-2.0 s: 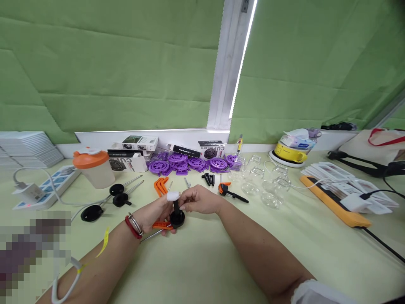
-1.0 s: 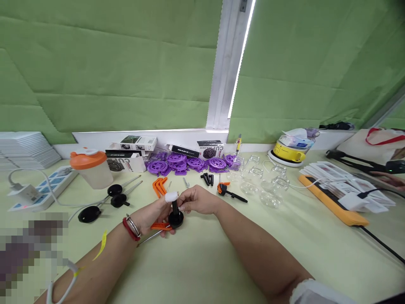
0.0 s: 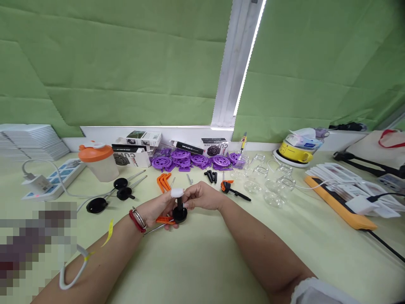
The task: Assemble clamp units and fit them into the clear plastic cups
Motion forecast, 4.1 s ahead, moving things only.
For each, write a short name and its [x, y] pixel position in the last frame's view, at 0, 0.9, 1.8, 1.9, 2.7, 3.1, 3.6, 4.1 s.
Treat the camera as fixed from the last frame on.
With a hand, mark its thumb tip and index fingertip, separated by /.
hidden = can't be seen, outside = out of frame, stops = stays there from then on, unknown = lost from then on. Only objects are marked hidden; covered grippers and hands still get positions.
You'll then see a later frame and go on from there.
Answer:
black and orange clamp unit: [178, 215] [177, 188] [209, 187] [208, 191] [215, 204] [236, 209] stops
black round clamp body with metal rod: [125, 193] [125, 193] [125, 193] [125, 193] [125, 193] [125, 193] [125, 193] [113, 192]
left hand: [184, 190]/[188, 204] [185, 193]/[183, 177] [188, 204]/[186, 179] [187, 204]/[186, 179] [187, 206]/[187, 181] [173, 191]/[169, 174] [165, 192]/[167, 180] [139, 186]/[137, 181]
right hand: [185, 208]/[184, 205] [181, 182]/[185, 194] [225, 198]/[221, 197] [224, 201]/[219, 200] [229, 211]/[229, 211] [231, 205]/[231, 202] [188, 182]/[185, 180] [169, 190]/[171, 189]

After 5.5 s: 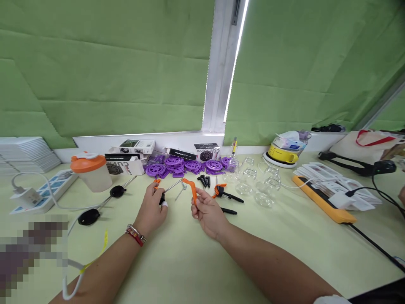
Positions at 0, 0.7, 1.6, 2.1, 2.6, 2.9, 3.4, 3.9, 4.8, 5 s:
black and orange clamp unit: [227, 210] [227, 210] [227, 210] [227, 211] [223, 208] [236, 209] [240, 205] [242, 208] stops
black and orange clamp unit: [220, 190] [220, 190] [220, 190] [220, 190] [230, 198] [248, 205] [252, 203] [246, 200] stops
orange L-shaped lever: [193, 187] [184, 185] [169, 201] [166, 195] [168, 198] [168, 197] [167, 200] stops
left hand: [163, 202]/[166, 193] [161, 201]/[167, 189] [168, 205]/[168, 191] [164, 198]/[166, 187] [166, 200]/[169, 189] [165, 200]/[168, 189] [163, 202]/[169, 192] [167, 205]/[169, 195] [171, 202]/[169, 199] [171, 202]/[166, 200]
right hand: [194, 200]/[194, 189] [192, 199]/[190, 188] [183, 208]/[179, 203] [189, 209]/[190, 204] [218, 208]/[220, 204] [233, 210]/[230, 205] [237, 203]/[234, 198] [199, 190]/[196, 186] [191, 189]/[186, 186] [191, 189]/[186, 188]

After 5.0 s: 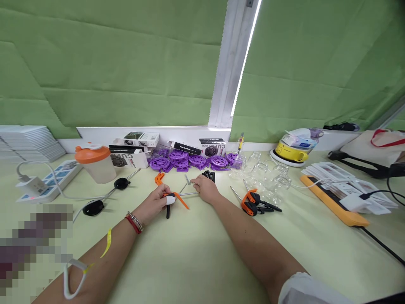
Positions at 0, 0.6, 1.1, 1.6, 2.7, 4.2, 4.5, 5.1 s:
black round clamp body with metal rod: [170, 199] [171, 201] [170, 205] [171, 211] [179, 202] [172, 195] [171, 196] [167, 190]
orange L-shaped lever: [180, 199] [182, 202] [180, 209] [180, 217] [189, 200] [175, 187] [176, 188] [171, 182]
small metal spring: [184, 188] [184, 188] [181, 189] [179, 196] [182, 189] hidden hidden hidden
left hand: [176, 197]/[170, 195] [177, 200]/[170, 197] [175, 207]/[171, 199] [176, 216]/[174, 206] [188, 208]/[182, 198] [180, 191]/[176, 195] [182, 197]/[175, 198] [177, 190]/[172, 190]
right hand: [196, 185]/[190, 183] [203, 180]/[201, 178] [182, 193]/[178, 195] [180, 202]/[180, 202] [185, 189]/[180, 188] [212, 176]/[211, 174] [212, 177]/[214, 176] [216, 177]/[216, 176]

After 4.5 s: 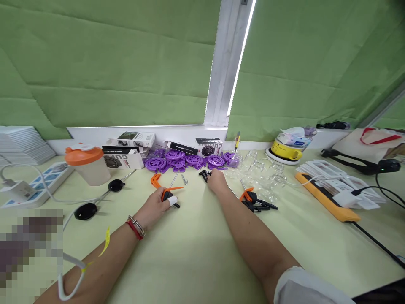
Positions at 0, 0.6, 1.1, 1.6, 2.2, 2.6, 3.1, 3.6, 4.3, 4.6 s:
black round clamp body with metal rod: [168, 197] [163, 191] [161, 189] [162, 191] [162, 191] [160, 186] [165, 181] [168, 183] [172, 212] [172, 215]
orange L-shaped lever: [172, 189] [167, 183] [164, 178] [166, 181] [166, 180] [167, 179] [165, 191] [166, 193] [158, 222] [157, 226]
black plastic handle sleeve: [209, 174] [210, 172] [177, 198] [175, 198] [175, 198] [165, 200] [170, 203] [167, 208] hidden hidden
left hand: [179, 198]/[172, 199] [173, 191]/[168, 191] [167, 186]/[164, 187] [172, 194]/[168, 189] [171, 199]/[167, 190] [164, 188]/[159, 180] [181, 209]/[164, 170] [180, 212]/[169, 171] [179, 201]/[182, 194] [179, 198]/[183, 200]
right hand: [209, 177]/[211, 176] [213, 177]/[212, 176] [184, 199]/[180, 199] [182, 199]/[180, 200] [183, 200]/[180, 201] [174, 204]/[173, 208] [172, 199]/[173, 204] [171, 199]/[170, 205] [194, 183]/[191, 183] [190, 184]/[186, 184]

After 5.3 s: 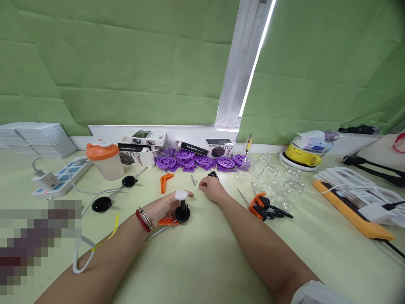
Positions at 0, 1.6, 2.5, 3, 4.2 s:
right hand: [201, 187]/[199, 188] [185, 211]/[186, 202] [185, 212]/[187, 202] stops

